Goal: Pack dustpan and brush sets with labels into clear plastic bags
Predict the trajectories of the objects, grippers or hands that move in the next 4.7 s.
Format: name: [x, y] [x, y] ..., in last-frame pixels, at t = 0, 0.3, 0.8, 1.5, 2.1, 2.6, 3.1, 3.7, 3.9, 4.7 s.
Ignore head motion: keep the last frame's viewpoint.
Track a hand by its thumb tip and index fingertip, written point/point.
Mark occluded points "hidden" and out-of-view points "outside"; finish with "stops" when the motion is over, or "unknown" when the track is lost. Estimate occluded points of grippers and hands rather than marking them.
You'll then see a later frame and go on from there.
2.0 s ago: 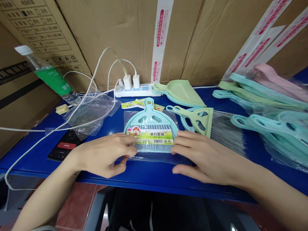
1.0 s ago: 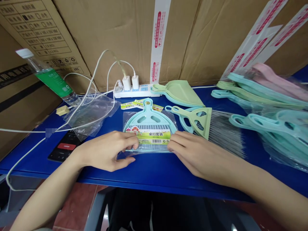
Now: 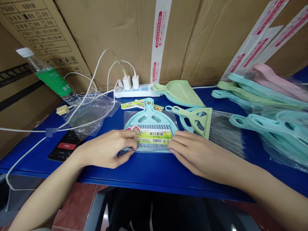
left hand: [133, 150]/[132, 157] [136, 145]/[130, 156] [136, 145]/[133, 154] [136, 143]/[137, 150] [134, 144]/[138, 150] [135, 145]/[139, 151] [134, 145]/[140, 151] stops

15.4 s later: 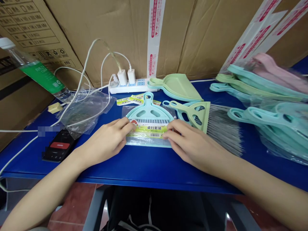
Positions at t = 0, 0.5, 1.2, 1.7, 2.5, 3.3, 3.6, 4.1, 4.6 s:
right hand: [171, 135]/[165, 141] [171, 138]/[162, 141] [170, 142]/[163, 143] [173, 142]/[164, 144] [172, 138]/[164, 142] [170, 140]/[163, 146] [170, 141]/[163, 146] [172, 139]/[164, 145] [172, 138]/[163, 143]

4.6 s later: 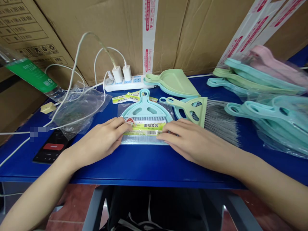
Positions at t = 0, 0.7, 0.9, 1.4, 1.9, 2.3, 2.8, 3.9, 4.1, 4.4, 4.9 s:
left hand: [121, 133]/[131, 132] [122, 133]/[131, 131] [123, 133]/[131, 131] [122, 133]/[131, 132] [123, 133]/[130, 130] [124, 133]/[130, 130] [124, 133]/[130, 131] [125, 134]/[134, 137] [125, 134]/[136, 135] [125, 135]/[144, 133] [124, 136]/[148, 133]
right hand: [169, 135]/[159, 141] [169, 137]/[160, 142] [168, 139]/[160, 143] [168, 141]/[160, 143] [167, 143]/[160, 142] [167, 144]/[161, 142] [166, 142]/[160, 142] [163, 140]/[155, 138] stops

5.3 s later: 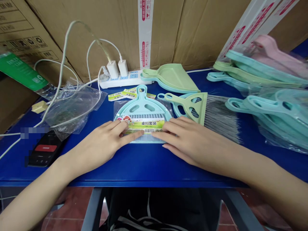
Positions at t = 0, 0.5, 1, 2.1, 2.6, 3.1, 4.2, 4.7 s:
left hand: [119, 136]/[142, 133] [120, 135]/[141, 132] [122, 134]/[138, 132] [111, 130]/[118, 134] [113, 130]/[113, 134] stops
right hand: [163, 140]/[153, 138] [164, 136]/[157, 138] [165, 136]/[162, 141] [173, 131]/[172, 140] [173, 131]/[172, 139] [172, 130]/[171, 138] [172, 131]/[169, 138] [171, 132]/[167, 135]

